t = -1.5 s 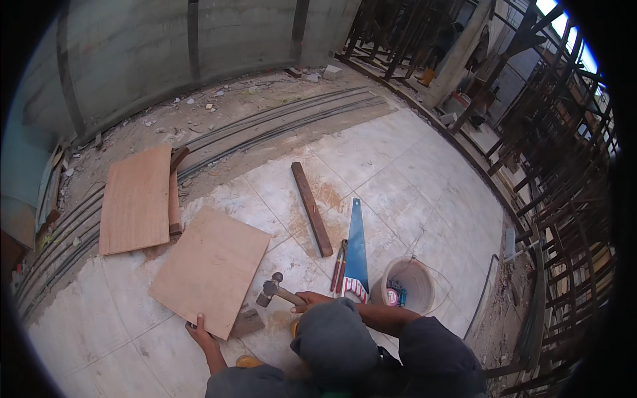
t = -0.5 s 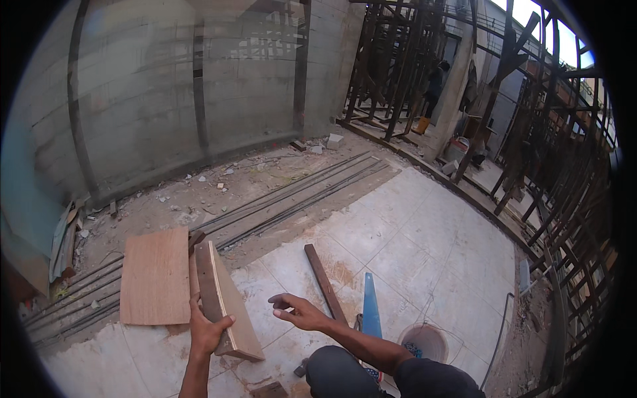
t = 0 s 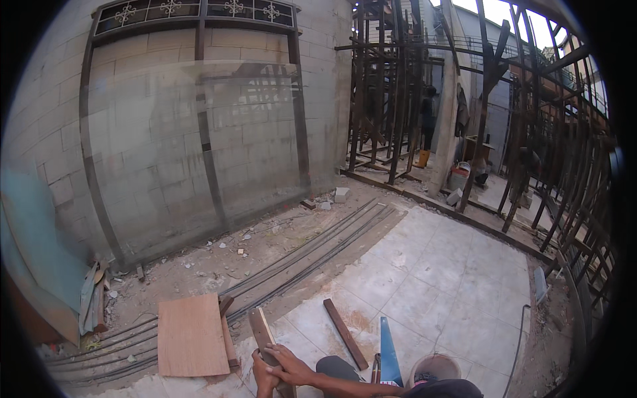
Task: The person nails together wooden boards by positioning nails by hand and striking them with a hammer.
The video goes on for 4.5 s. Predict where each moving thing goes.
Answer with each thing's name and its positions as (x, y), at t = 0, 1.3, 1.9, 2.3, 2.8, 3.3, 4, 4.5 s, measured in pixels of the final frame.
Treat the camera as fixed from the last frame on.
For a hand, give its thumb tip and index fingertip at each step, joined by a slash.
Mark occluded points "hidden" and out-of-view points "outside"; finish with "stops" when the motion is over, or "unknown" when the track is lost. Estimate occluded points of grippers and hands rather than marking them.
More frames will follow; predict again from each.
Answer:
plywood panel with timber frame: (269, 343) (262, 353) (266, 349) (252, 359) (255, 375) (276, 340) (420, 209) (422, 257)
left hand: (286, 361)/(258, 349) (254, 383)/(261, 369) (259, 380)/(255, 368) (246, 345)/(224, 335) (246, 385)/(223, 353) (225, 313)/(229, 286) (293, 390)/(296, 361) outside
right hand: (268, 367)/(266, 348) (253, 363)/(259, 353) (263, 356)/(267, 346) (274, 362)/(278, 358) (297, 360)/(306, 364) (340, 344)/(317, 343) (439, 259)/(429, 246) (434, 271)/(438, 269)

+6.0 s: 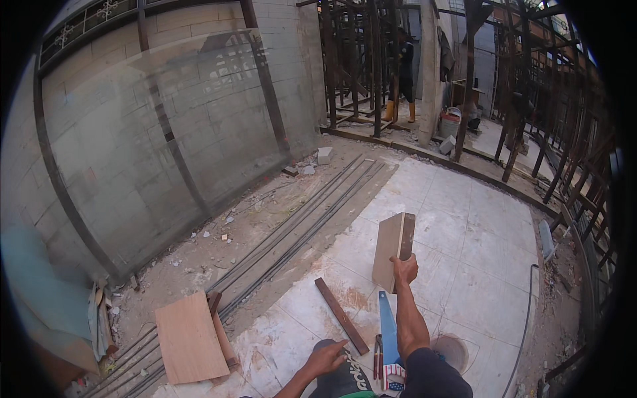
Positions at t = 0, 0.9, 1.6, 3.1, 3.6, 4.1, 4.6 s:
plywood panel with timber frame: (394, 249) (386, 262) (384, 219) (343, 252) stops
left hand: (341, 359)/(343, 342) outside outside unknown
right hand: (392, 259)/(406, 256) (365, 308)/(381, 307) (378, 258)/(396, 256) unknown

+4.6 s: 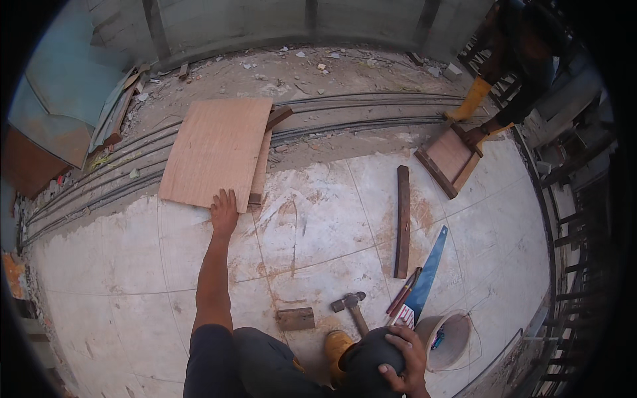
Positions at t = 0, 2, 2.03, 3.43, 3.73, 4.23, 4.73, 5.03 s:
thin plywood sheet: (216, 153) (181, 322) (193, 322) stops
long dark wooden batten: (279, 116) (279, 116) (279, 116) (249, 148) (244, 201) (242, 285) (294, 253) (298, 266)
small wooden block: (296, 318) (296, 318) (296, 318) (296, 318) (296, 318) (293, 319) (315, 246) (315, 246)
left hand: (235, 215)/(229, 191) (160, 376)/(166, 379) (162, 369)/(167, 373) (212, 180)/(203, 176) (214, 242)/(207, 250) (235, 337)/(224, 328) (260, 295)/(249, 281) (272, 305)/(261, 291)
right hand: (383, 366)/(392, 336) (382, 267)/(400, 255) (381, 264)/(398, 251) (322, 248)/(333, 231) (321, 245)/(333, 227) (305, 333)/(295, 311) (336, 261)/(353, 247) (399, 261)/(418, 251)

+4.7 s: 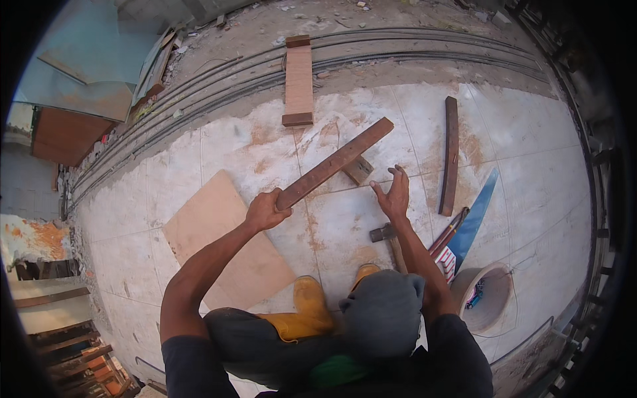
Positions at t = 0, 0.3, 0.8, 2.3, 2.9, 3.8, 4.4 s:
ball-peen hammer with wooden handle: (392, 243) (392, 243) (392, 243) (354, 190) (334, 163) (332, 151) (344, 140)
long dark wooden batten: (328, 167) (335, 186) (344, 184) (333, 194) (331, 192) (330, 196) (337, 199)
left hand: (292, 214)/(282, 199) (307, 229)/(296, 214) (313, 207)/(306, 204) (306, 201)/(294, 192) (305, 200)/(294, 191) (306, 204)/(292, 195) (310, 204)/(297, 195)
right hand: (376, 184)/(394, 169) (443, 194)/(464, 186) (442, 186)/(457, 179) (360, 213)/(366, 197) (337, 194)/(349, 181) (341, 172)/(358, 166) (351, 152)/(367, 164)

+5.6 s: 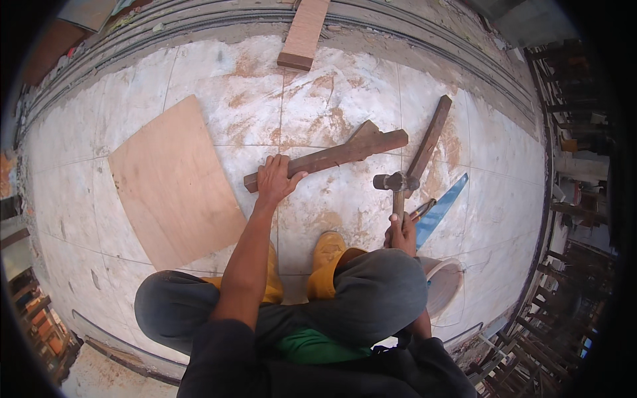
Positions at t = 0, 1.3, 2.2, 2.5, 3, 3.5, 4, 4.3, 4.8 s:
ball-peen hammer with wooden handle: (398, 197) (333, 155) (339, 147) (386, 177) (375, 175) (368, 152) (371, 151) (365, 174) (405, 165)
long dark wooden batten: (328, 158) (295, 140) (293, 138) (318, 145) (330, 165) (333, 169) (336, 174) stops
left hand: (306, 175)/(289, 164) (288, 168)/(273, 151) (284, 167)/(269, 156) (297, 179)/(288, 163) (314, 189)/(302, 177) (317, 189)/(302, 175) (319, 191)/(306, 173) stops
right hand: (396, 213)/(392, 223) (334, 175)/(344, 174) (342, 168)/(350, 170) (378, 198)/(382, 202) (378, 196)/(384, 196) (378, 172)/(389, 168) (381, 172)/(392, 169) (382, 187)/(393, 181) (402, 187)/(409, 186)

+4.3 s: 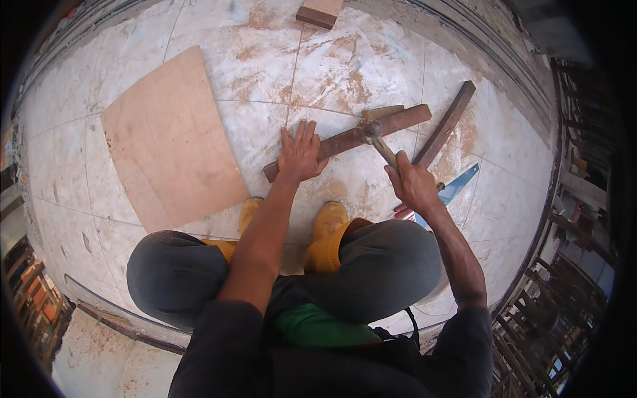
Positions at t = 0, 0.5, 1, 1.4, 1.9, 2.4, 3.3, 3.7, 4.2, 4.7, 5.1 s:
ball-peen hammer with wooden handle: (381, 147) (426, 145) (396, 147) (376, 136) (384, 143) (382, 155) (365, 170) (360, 169) (346, 168) (346, 168) (365, 185)
long dark wooden batten: (347, 140) (345, 143) (347, 133) (347, 134) (352, 141) (356, 146) (324, 130) (344, 94) (321, 94) (322, 110) (348, 130)
left hand: (326, 162)/(315, 139) (325, 160)/(315, 139) (327, 157)/(317, 138) (328, 159)/(317, 140) (334, 162)/(323, 142) (335, 162)/(327, 143) (309, 154)/(302, 136) (318, 142)/(302, 125) (310, 129)/(301, 111) (300, 141)/(299, 117) (312, 149)/(318, 127)
right hand: (397, 164)/(409, 159) (419, 168)/(426, 167) (397, 169)/(406, 166) (383, 160)/(396, 154) (392, 159)/(403, 156) (385, 178)/(395, 177) (359, 190)/(367, 192) (355, 185)/(354, 194) (395, 197)/(411, 202) (354, 188)/(364, 185) (350, 202)/(356, 202)

